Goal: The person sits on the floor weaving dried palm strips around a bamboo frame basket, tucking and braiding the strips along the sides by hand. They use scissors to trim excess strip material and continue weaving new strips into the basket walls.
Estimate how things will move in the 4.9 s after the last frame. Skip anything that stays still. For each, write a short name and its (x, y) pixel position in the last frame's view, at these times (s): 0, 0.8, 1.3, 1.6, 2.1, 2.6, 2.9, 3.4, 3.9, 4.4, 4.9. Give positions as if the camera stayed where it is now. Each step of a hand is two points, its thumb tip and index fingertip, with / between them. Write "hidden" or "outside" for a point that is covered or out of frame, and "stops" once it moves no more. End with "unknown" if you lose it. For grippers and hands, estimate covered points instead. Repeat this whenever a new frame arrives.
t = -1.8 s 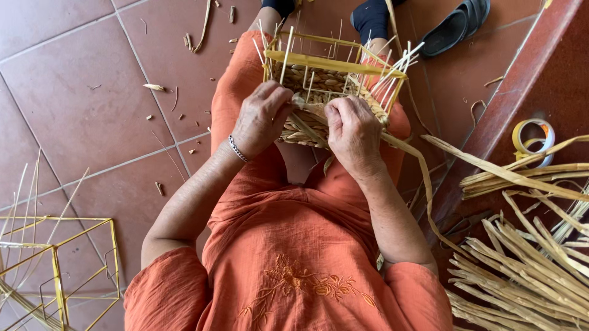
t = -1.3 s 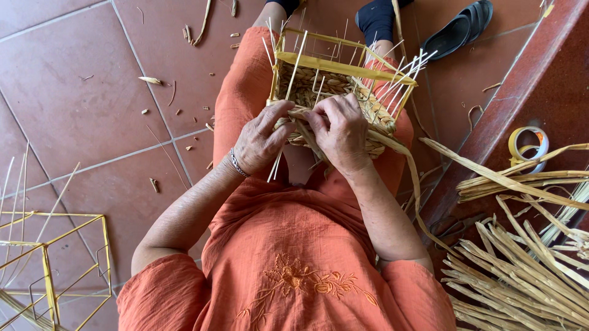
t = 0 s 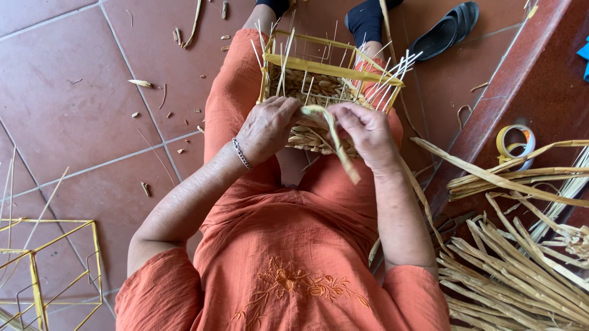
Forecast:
long dried palm strip: (414, 186) (403, 180) (403, 209) (408, 212) (427, 183) (415, 163) (419, 133) (408, 124) (430, 141) (408, 149) (410, 181)
short dried palm strip: (335, 138) (316, 111) (313, 139) (313, 136) hidden hidden hidden (323, 121) (339, 159) stops
left hand: (298, 117)/(297, 110) (303, 123)/(305, 107) (299, 108)/(297, 101) (299, 108)/(307, 88) (297, 133)/(317, 112) (312, 118)/(308, 111) (308, 118)/(306, 101) (308, 107)/(299, 94) (301, 120)/(310, 97) (303, 124)/(304, 107) (294, 115)/(305, 104)
right hand: (339, 113)/(325, 115) (320, 111)/(325, 102) (324, 123)/(338, 131) (326, 137)/(343, 135) (333, 143)/(345, 134) (326, 135)/(333, 126) (323, 129)/(334, 114) (324, 126)/(328, 127) (371, 105)/(385, 98) (325, 124)/(323, 112) (323, 129)/(320, 105)

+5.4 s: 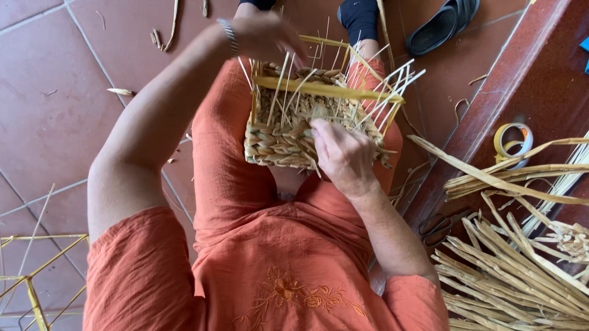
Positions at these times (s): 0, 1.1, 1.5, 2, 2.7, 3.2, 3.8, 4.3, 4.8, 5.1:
long dried palm strip: hidden (309, 131) (317, 141) (344, 209) (342, 201) (306, 80) (297, 66) (304, 58) (338, 55) (365, 63)
left hand: (301, 68)/(320, 64) (305, 123)/(322, 123) (303, 108)/(310, 105) (303, 122)/(333, 114) (308, 130)/(322, 132) (295, 61)/(293, 59) (272, 106)/(271, 100) (290, 135)/(299, 120) (289, 139)/(303, 121) (284, 144)/(306, 124)
right hand: (315, 127)/(317, 125) (328, 142)/(329, 140) (310, 150)/(318, 131) (321, 155)/(326, 137) (317, 140)/(328, 135) (352, 141)/(348, 136) (323, 145)/(325, 131) (333, 129)/(331, 121) (331, 135)/(331, 125) (337, 142)/(339, 144)

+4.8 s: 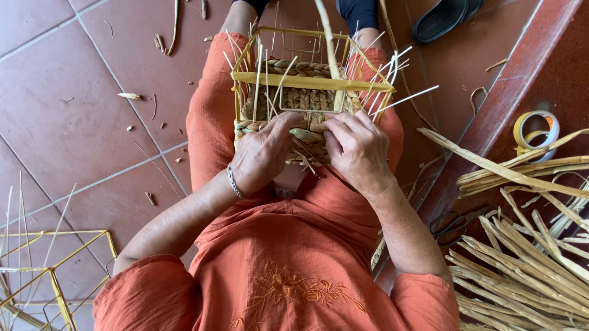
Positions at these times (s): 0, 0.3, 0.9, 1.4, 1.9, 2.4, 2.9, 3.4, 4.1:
long dried palm strip: (329, 46) (358, 53) (362, 52) (348, 74) (392, 145) (424, 178) (433, 187) (428, 197) (426, 197)
short dried palm strip: (333, 175) (333, 175) (333, 175) (333, 175) (333, 175) (333, 175) (333, 175) (372, 197) (375, 186)
left hand: (283, 135)/(295, 116) (280, 140)/(302, 120) (272, 144)/(280, 127) (271, 145)/(286, 120) (286, 119)/(281, 99) (283, 122)/(285, 118) (289, 122)/(294, 108) (294, 127)/(309, 115) (294, 144)/(315, 127)
right hand: (326, 130)/(326, 119) (332, 137)/(333, 139) (327, 138)/(334, 137) (352, 152)/(354, 145) (366, 196)/(387, 198) (424, 185)/(446, 192) (444, 196)/(461, 206) (297, 164)/(324, 137) (316, 148)/(321, 147)

